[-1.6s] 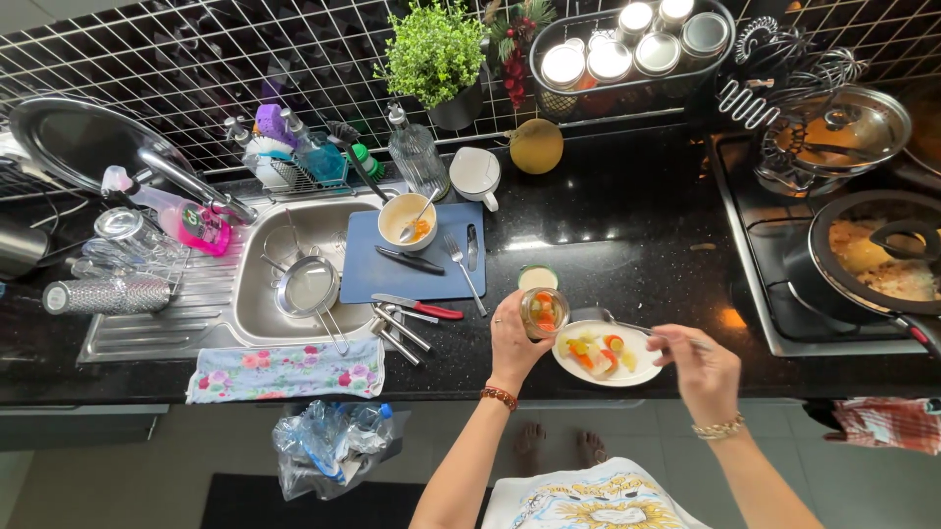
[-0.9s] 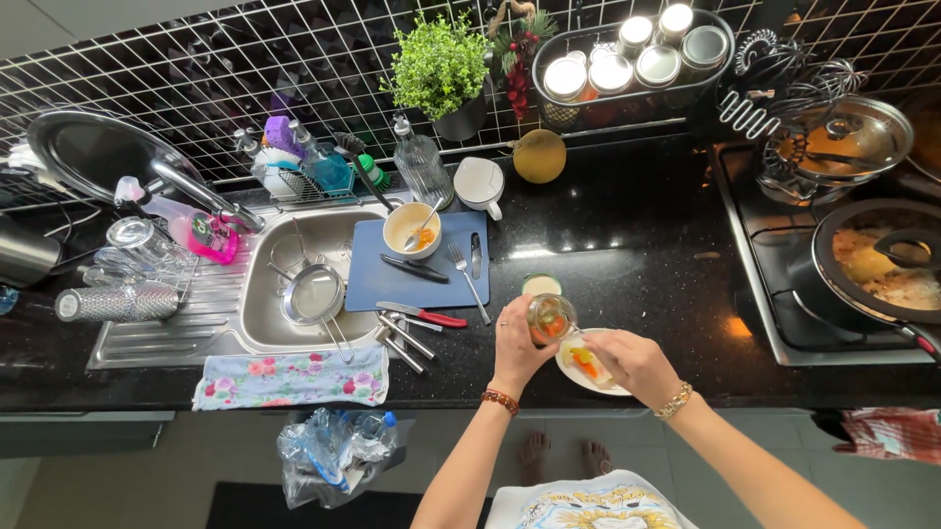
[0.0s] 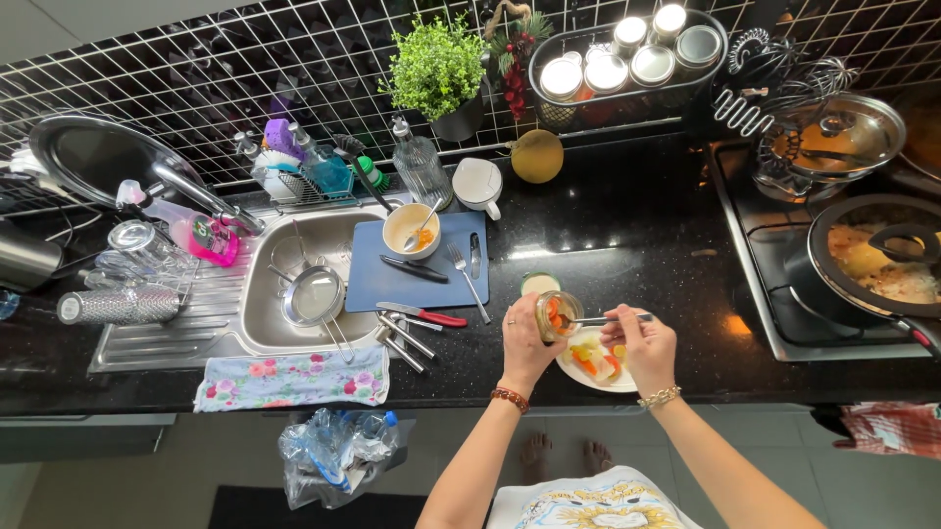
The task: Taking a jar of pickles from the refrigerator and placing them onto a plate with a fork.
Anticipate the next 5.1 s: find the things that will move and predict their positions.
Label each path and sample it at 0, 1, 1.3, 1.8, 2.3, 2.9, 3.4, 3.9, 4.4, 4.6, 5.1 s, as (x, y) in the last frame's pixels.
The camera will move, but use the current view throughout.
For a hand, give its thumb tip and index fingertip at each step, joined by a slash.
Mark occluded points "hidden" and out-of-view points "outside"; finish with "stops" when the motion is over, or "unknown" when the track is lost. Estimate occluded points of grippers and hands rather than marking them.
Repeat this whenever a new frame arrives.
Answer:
metal fork: (600, 320) (622, 316) (646, 314) (667, 364) (668, 353) (625, 352) (589, 332) (587, 334) (601, 329) (589, 322) (592, 333)
left hand: (562, 334)/(537, 295) (563, 337)/(536, 296) (564, 336)/(532, 295) (551, 333)/(517, 296) (559, 340)/(523, 297) (556, 339)/(521, 298) (560, 349)/(539, 300) (564, 341)/(543, 295) stops
right hand: (622, 310)/(608, 318) (655, 305)/(639, 312) (679, 305)/(663, 311) (703, 364)/(687, 365) (701, 357)/(686, 352) (649, 345)/(641, 345) (610, 345)/(604, 334) (594, 356)/(594, 347) (608, 333)/(604, 328) (603, 329)/(603, 322) (599, 331)/(595, 330)

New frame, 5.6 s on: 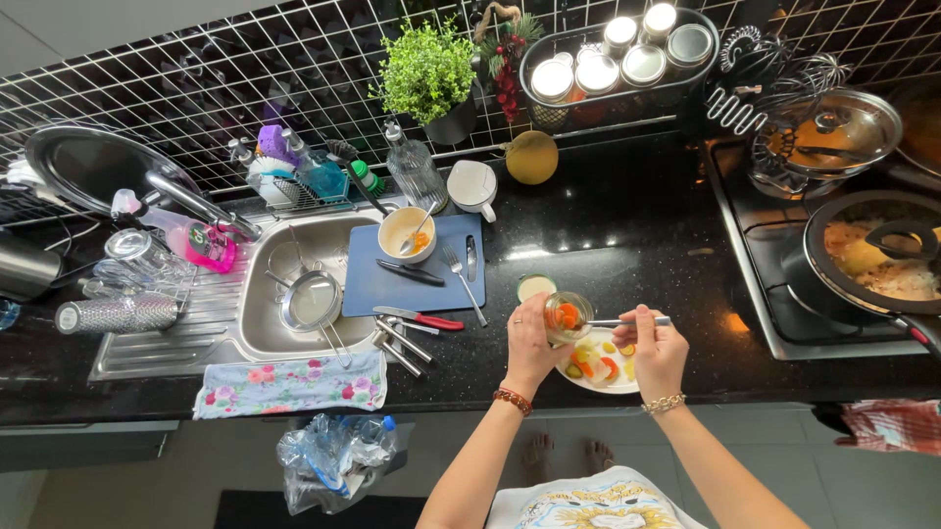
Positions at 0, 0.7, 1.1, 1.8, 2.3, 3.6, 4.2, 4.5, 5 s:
glass pickle jar: (565, 317) (560, 317) (543, 315) (533, 318) (535, 317) (549, 325) (553, 326) (556, 327) (561, 330)
metal fork: (615, 322) (643, 320) (676, 353) (685, 386) (676, 371) (570, 347) (573, 346) (574, 349) (580, 335)
left hand: (570, 342)/(546, 295) (568, 344)/(543, 296) (555, 336)/(523, 297) (550, 337)/(513, 300) (552, 337)/(514, 299) (559, 349)/(526, 302) (567, 350)/(532, 303) (567, 353)/(534, 304) (570, 357)/(542, 305)
right hand: (642, 309)/(622, 321) (679, 309)/(657, 320) (709, 347)/(688, 354) (697, 400)/(691, 385) (708, 366)/(693, 366) (580, 374)/(573, 356) (582, 375)/(578, 360) (585, 376)/(583, 365) (589, 342)/(588, 333)

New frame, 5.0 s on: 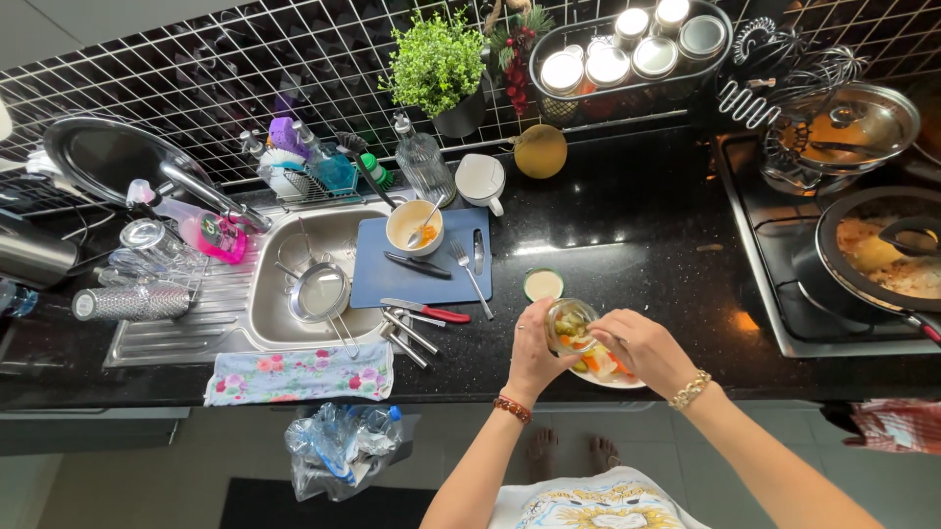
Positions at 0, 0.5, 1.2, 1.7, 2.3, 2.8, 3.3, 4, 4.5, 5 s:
glass pickle jar: (569, 326) (574, 322) (568, 315) (568, 318) (559, 315) (551, 313) (550, 313) (551, 317) (552, 322) (564, 325)
metal fork: (588, 332) (599, 325) (616, 311) (610, 313) (615, 311) (609, 306) (612, 305) (666, 335) (658, 356) (671, 350)
clump of mixed pickled vegetables: hidden hidden (569, 316) (568, 316) (565, 312) (559, 308) (559, 309) (595, 327) (598, 361) (596, 359)
left hand: (577, 354)/(550, 301) (581, 347)/(553, 297) (577, 335)/(546, 292) (578, 339)/(548, 295) (571, 337)/(536, 293) (570, 331)/(529, 293) (571, 329)/(528, 293) (568, 338)/(529, 297) (567, 338)/(529, 302) (569, 349)/(545, 302)
right hand: (597, 339)/(596, 330) (611, 321)/(606, 324) (635, 295)/(616, 312) (625, 299)/(606, 315) (633, 299)/(614, 314) (625, 294)/(607, 309) (628, 291)/(609, 308) (686, 323)/(662, 337) (683, 346)/(660, 356) (696, 344)/(669, 348)

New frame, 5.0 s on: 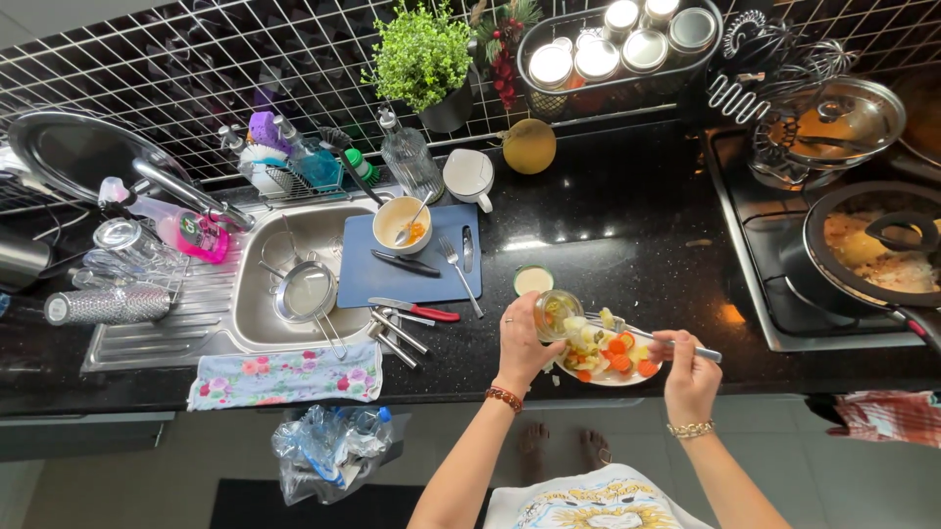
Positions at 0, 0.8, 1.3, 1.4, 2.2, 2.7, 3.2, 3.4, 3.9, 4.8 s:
glass pickle jar: (556, 316) (567, 317) (572, 321) (573, 320) (516, 302) (486, 295) (507, 227) (509, 223) (505, 227) (509, 236)
metal fork: (662, 339) (650, 342) (627, 336) (629, 334) (643, 349) (661, 338) (660, 339) (666, 343) (668, 339) (673, 347)
left hand: (560, 340)/(536, 294) (560, 338)/(554, 289) (561, 343)/(561, 294) (561, 346)/(561, 294) (539, 323)/(496, 283) (513, 310)/(465, 281) (529, 243)/(489, 215) (530, 238)/(493, 212) (521, 244)/(465, 231) (571, 321)/(566, 314)
right hand: (686, 333)/(659, 337) (666, 338)/(653, 343) (630, 335)/(625, 332) (632, 338)/(630, 336) (671, 336)/(648, 350) (680, 326)/(662, 337) (689, 329)/(665, 337) (696, 333)/(670, 341) (696, 329)/(669, 337) (699, 335)/(673, 345)

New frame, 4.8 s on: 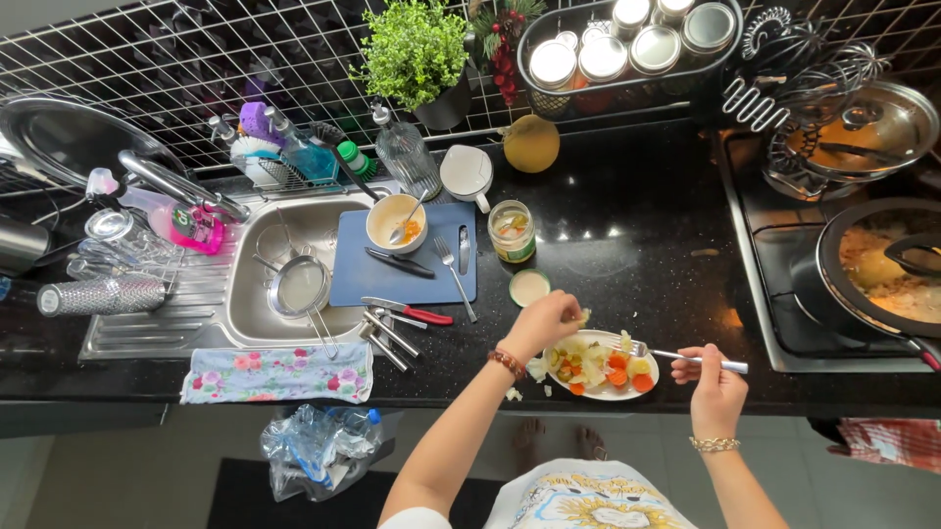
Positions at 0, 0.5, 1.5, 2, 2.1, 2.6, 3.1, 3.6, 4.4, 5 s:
metal fork: (682, 357) (698, 384) (716, 425) (714, 440) (712, 441) (711, 442) (708, 436) (718, 432) (707, 413) (715, 381)
left hand: (578, 326)/(573, 318) (551, 333)/(552, 326) (580, 375)/(592, 357) (540, 382)/(535, 359) (552, 394)/(543, 362) (590, 377)/(575, 357) (536, 313)/(524, 310) (551, 329)/(539, 327) (515, 393)/(498, 386) (520, 387)/(512, 377)
right hand: (710, 347)/(683, 355) (722, 357)/(691, 363) (714, 362)/(689, 370) (714, 366)/(689, 373) (712, 365)/(687, 373) (714, 365)/(689, 373) (713, 366)/(687, 372) (722, 369)/(695, 375) (728, 376)/(714, 368) (747, 366)/(733, 354)

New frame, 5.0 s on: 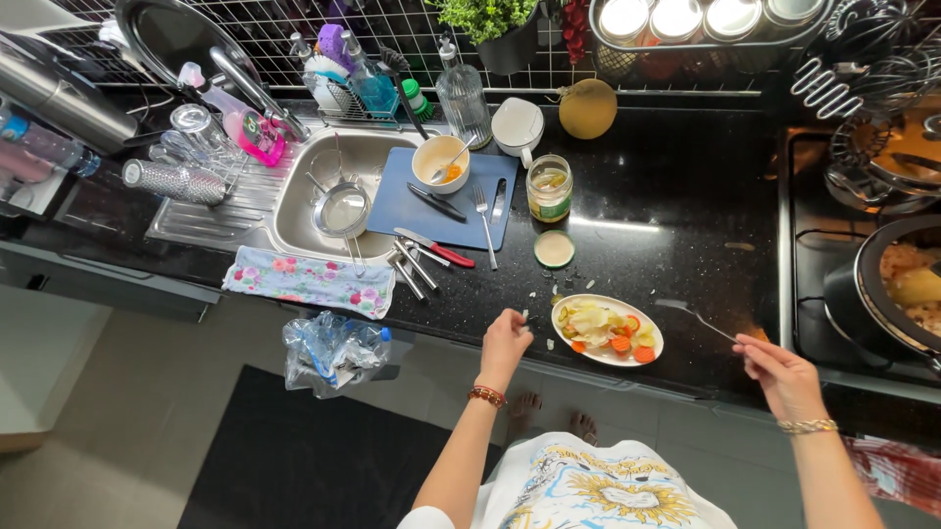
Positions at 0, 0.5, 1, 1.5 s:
metal fork: (713, 328) (695, 329) (707, 349) (707, 349)
white oval plate: (607, 331) (607, 331) (610, 333) (570, 312)
clump of mixed pickled vegetables: (594, 323) (594, 323) (596, 325) (554, 308)
left hand: (526, 333)/(520, 323) (590, 302)/(585, 296) (546, 314)/(549, 308) (508, 305)/(516, 298)
right hand: (752, 350)/(742, 339) (717, 352)/(718, 339) (672, 347)/(671, 341) (636, 306)/(626, 298)

